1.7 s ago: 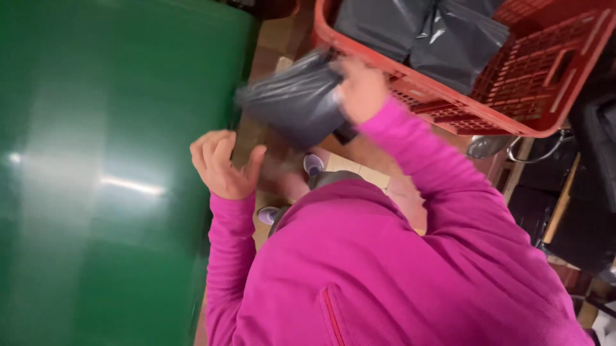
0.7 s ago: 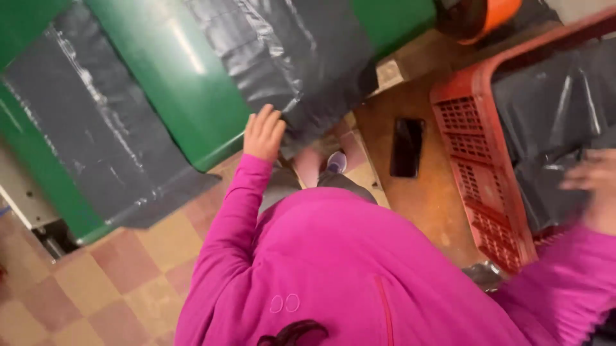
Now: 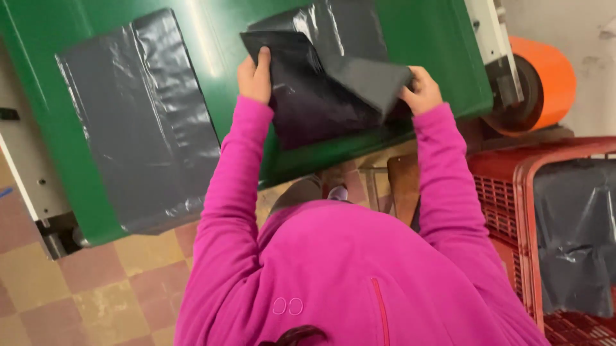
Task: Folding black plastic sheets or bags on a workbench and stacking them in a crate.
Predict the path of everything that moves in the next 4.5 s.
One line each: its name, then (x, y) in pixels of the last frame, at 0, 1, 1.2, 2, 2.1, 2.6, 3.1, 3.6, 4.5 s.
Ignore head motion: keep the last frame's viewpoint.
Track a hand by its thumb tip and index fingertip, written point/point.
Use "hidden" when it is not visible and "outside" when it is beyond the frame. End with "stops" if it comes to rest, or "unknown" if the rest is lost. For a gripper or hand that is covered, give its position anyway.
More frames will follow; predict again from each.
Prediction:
black plastic bag: (322, 79) (317, 38) (312, 28) (331, 55) (335, 63) (320, 84) (314, 77) (298, 80) (298, 80)
black plastic bag: (140, 125) (140, 125) (140, 125) (140, 125) (140, 125) (140, 125) (140, 125) (140, 125) (118, 89)
left hand: (265, 49)/(271, 53) (310, 44)/(299, 17) (305, 35)/(312, 21) (320, 64)/(311, 29) (333, 75)/(329, 40) (280, 131)/(278, 117) (286, 73)/(284, 80) (222, 114)/(217, 120) (75, 159)/(71, 162)
right hand: (396, 88)/(403, 69) (352, 1)/outside outside (341, 75)/(348, 59) (324, 67)/(333, 40) (322, 115)/(326, 85) (334, 93)/(331, 94) (312, 139)/(311, 145) (201, 163)/(208, 160)

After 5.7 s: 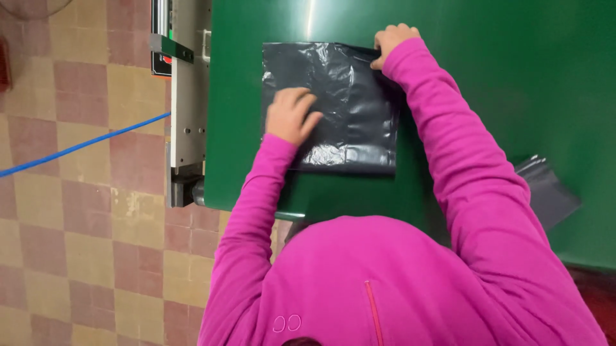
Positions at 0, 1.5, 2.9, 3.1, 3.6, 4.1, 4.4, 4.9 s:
black plastic bag: (549, 192) (549, 192) (508, 166) (512, 180) (611, 309) hidden hidden hidden
black plastic bag: (332, 108) (357, 164) (478, 147) (473, 156) (555, 269) outside stops
left hand: (314, 109)/(307, 92) (338, 153)/(340, 171) (498, 148)/(482, 132) (487, 155)/(480, 141) (564, 286)/(588, 284) (491, 288)/(495, 285) (467, 285)/(473, 272) (447, 280)/(464, 272)
right hand: (373, 64)/(380, 43) (355, 214)/(345, 202) (517, 165)/(557, 161) (511, 171)/(571, 155) outside (530, 311)/(568, 321) (516, 300)/(563, 314) (511, 330)/outside

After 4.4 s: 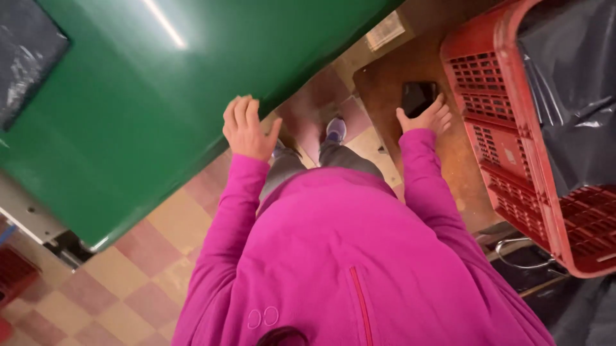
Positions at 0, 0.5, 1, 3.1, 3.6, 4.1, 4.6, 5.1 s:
black plastic bag: hidden (279, 81) (279, 81) (244, 11) (233, 7) outside (246, 17) (264, 21)
left hand: (276, 120)/(256, 101) (265, 129)/(254, 108) (289, 139)/(292, 139) outside (182, 34)/(164, 15) (219, 54)/(217, 47) (224, 65)/(219, 54) (258, 87)/(252, 86)
right hand: (397, 111)/(442, 93) (407, 143)/(453, 131) (399, 141)/(449, 129) unknown

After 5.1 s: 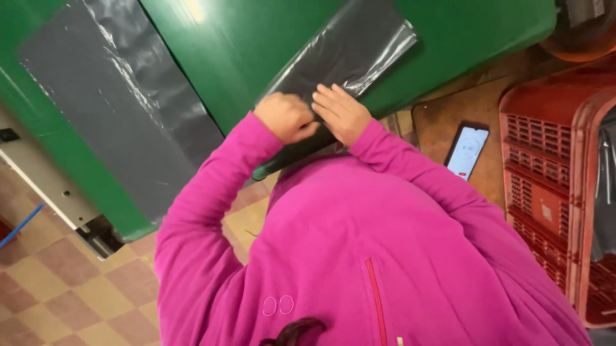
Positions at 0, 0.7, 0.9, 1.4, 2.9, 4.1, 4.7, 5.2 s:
black plastic bag: (342, 60) (338, 56) (309, 64) outside outside outside outside outside
black plastic bag: (120, 101) (120, 101) (120, 101) (120, 101) outside outside outside outside
left hand: (312, 122)/(305, 117) (309, 41)/(293, 44) (278, 37)/(261, 43) (226, 124)/(231, 138) outside outside (128, 17)/outside (139, 19)/(136, 20)
right hand: (328, 118)/(315, 101) (360, 86)/(358, 80) (326, 80)/(325, 68) (286, 148)/(283, 143) outside outside outside outside

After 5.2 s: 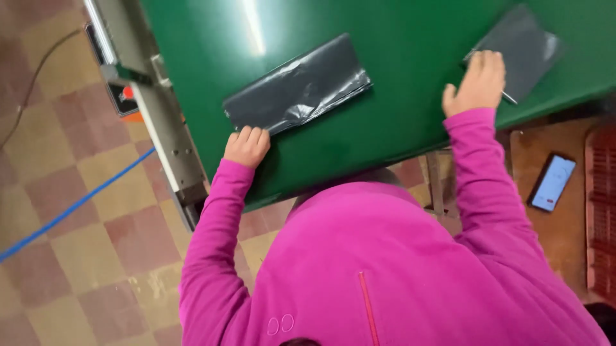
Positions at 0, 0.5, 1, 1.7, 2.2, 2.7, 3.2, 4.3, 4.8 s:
black plastic bag: (515, 53) (540, 58) outside outside outside stops
black plastic bag: (298, 88) (344, 88) (360, 33) outside outside outside (356, 12) (358, 15) (348, 24)
left hand: (263, 135)/(262, 136) (293, 115)/(292, 109) (321, 44)/(319, 34) outside outside outside (388, 70)/(386, 73) (335, 33)/(326, 44) (170, 37)/(142, 41)
right hand: (449, 87)/(472, 57) (516, 79)/(521, 73) outside outside outside outside (384, 44)/(368, 33) (380, 21)/(381, 26) (379, 22)/(378, 21)

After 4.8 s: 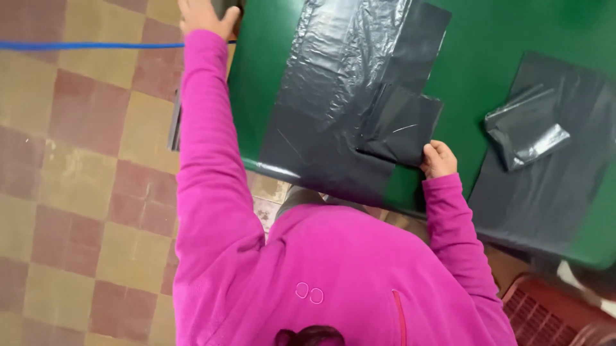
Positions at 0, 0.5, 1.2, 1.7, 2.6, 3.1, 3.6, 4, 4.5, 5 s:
black plastic bag: (401, 127) (397, 133) (440, 146) (507, 124) (510, 133) stops
black plastic bag: (332, 86) (332, 86) (332, 86) (332, 86) (345, 104) (315, 105) (342, 138) (354, 67) (344, 61) (343, 62)
left hand: (233, 8)/outside (234, 6)/outside (426, 137)/(427, 128) (496, 97)/(490, 87) (354, 150)/(348, 149) (209, 174)/(215, 168) (242, 199)/(236, 205) (275, 26)/(291, 30) (300, 21)/(299, 14) (299, 27)/(298, 4)
right hand: (425, 144)/(425, 141) (417, 154)/(423, 151) (437, 153)/(455, 149) (514, 132)/(545, 132) (484, 182)/(505, 179) (336, 216)/(330, 206) (383, 249)/(392, 248) (470, 84)/(440, 75) (406, 25)/(427, 3) (394, 27)/(414, 2)

